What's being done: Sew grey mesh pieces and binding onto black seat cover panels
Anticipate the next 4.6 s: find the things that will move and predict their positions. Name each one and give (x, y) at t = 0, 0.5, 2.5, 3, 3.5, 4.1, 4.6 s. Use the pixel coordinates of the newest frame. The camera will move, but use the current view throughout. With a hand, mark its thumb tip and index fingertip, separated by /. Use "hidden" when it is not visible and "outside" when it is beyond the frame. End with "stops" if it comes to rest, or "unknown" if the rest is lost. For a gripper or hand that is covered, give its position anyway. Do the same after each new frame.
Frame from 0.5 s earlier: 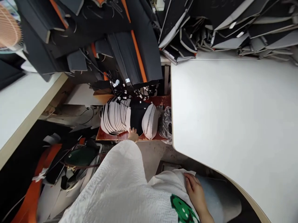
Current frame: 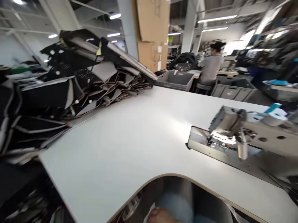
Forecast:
black seat cover panel: hidden (66, 134) hidden hidden hidden (205, 160) (203, 158)
narrow grey mesh piece: hidden hidden hidden hidden outside (191, 152) (184, 155)
right hand: outside (178, 216)/(170, 212) unknown

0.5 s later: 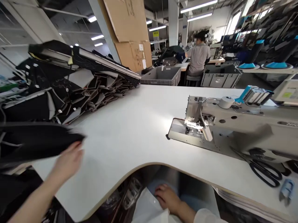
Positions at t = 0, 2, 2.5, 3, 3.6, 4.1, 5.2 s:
black seat cover panel: (37, 142) hidden hidden hidden (177, 148) stops
narrow grey mesh piece: hidden hidden hidden outside (163, 143) (160, 146) (166, 140)
left hand: (90, 142)/(98, 140) (106, 200)/(106, 200) unknown

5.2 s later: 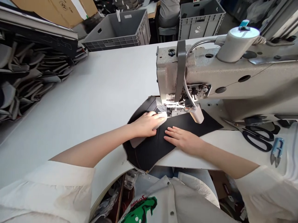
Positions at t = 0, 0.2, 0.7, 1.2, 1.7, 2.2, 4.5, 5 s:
black seat cover panel: (161, 141) (162, 138) (160, 137) (163, 135) (164, 135) (164, 133) (162, 119) (165, 121)
narrow grey mesh piece: (144, 135) (151, 121) (151, 120) (153, 119) (153, 119) (153, 119) (158, 116) (159, 110)
left hand: (154, 130)/(165, 120) (153, 123)/(166, 118) (154, 121)/(167, 117) (155, 120)/(169, 116) (157, 120)/(169, 116) (159, 119)/(170, 115) (161, 120)/(150, 108) (159, 119)/(168, 113)
right hand: (173, 141)/(164, 138) (178, 136)/(168, 132) (178, 136)/(169, 132) (180, 135)/(172, 131) (180, 135)/(172, 130) (179, 140)/(170, 133) (137, 116)/(137, 107) (160, 139)/(152, 134)

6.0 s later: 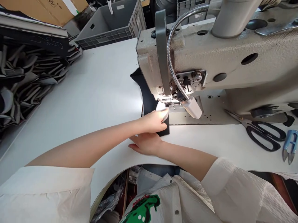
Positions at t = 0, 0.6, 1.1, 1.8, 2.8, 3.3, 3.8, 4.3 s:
black seat cover panel: (150, 104) (149, 89) (149, 76) (152, 79) (115, 128) (121, 129) stops
narrow grey mesh piece: (161, 110) (162, 106) (161, 91) hidden (133, 126) (137, 122) (141, 119) (141, 119)
wide curved grey mesh piece: hidden hidden hidden hidden hidden outside outside (83, 203)
left hand: (161, 124)/(167, 118) (159, 115)/(164, 115) (161, 105)/(163, 105) (150, 109)/(153, 105) (146, 168)/(155, 164) unknown
right hand: (129, 145)/(129, 134) (170, 136)/(165, 128) (170, 134)/(165, 129) (170, 134)/(163, 130) (174, 186)/(166, 180) outside unknown

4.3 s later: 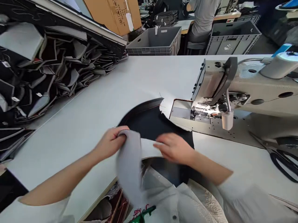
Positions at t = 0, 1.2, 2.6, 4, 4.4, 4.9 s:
black seat cover panel: (151, 124) (180, 155) (183, 158) (184, 145) (182, 140) (179, 136)
narrow grey mesh piece: (170, 120) (238, 155) (245, 159) hidden (214, 153) (212, 149)
wide curved grey mesh piece: (129, 162) (168, 113) (175, 117) (181, 102) (179, 97) (182, 95)
left hand: (129, 137)/(129, 140) (176, 125)/(183, 120) (182, 129)/(192, 123) (191, 118)/(196, 119) (189, 117)/(192, 119) (190, 115)/(192, 118)
right hand: (160, 148)/(154, 144) (195, 137)/(191, 134) (200, 137)/(200, 140) (200, 131)/(194, 126) (198, 131)/(191, 124) (200, 129)/(192, 130)

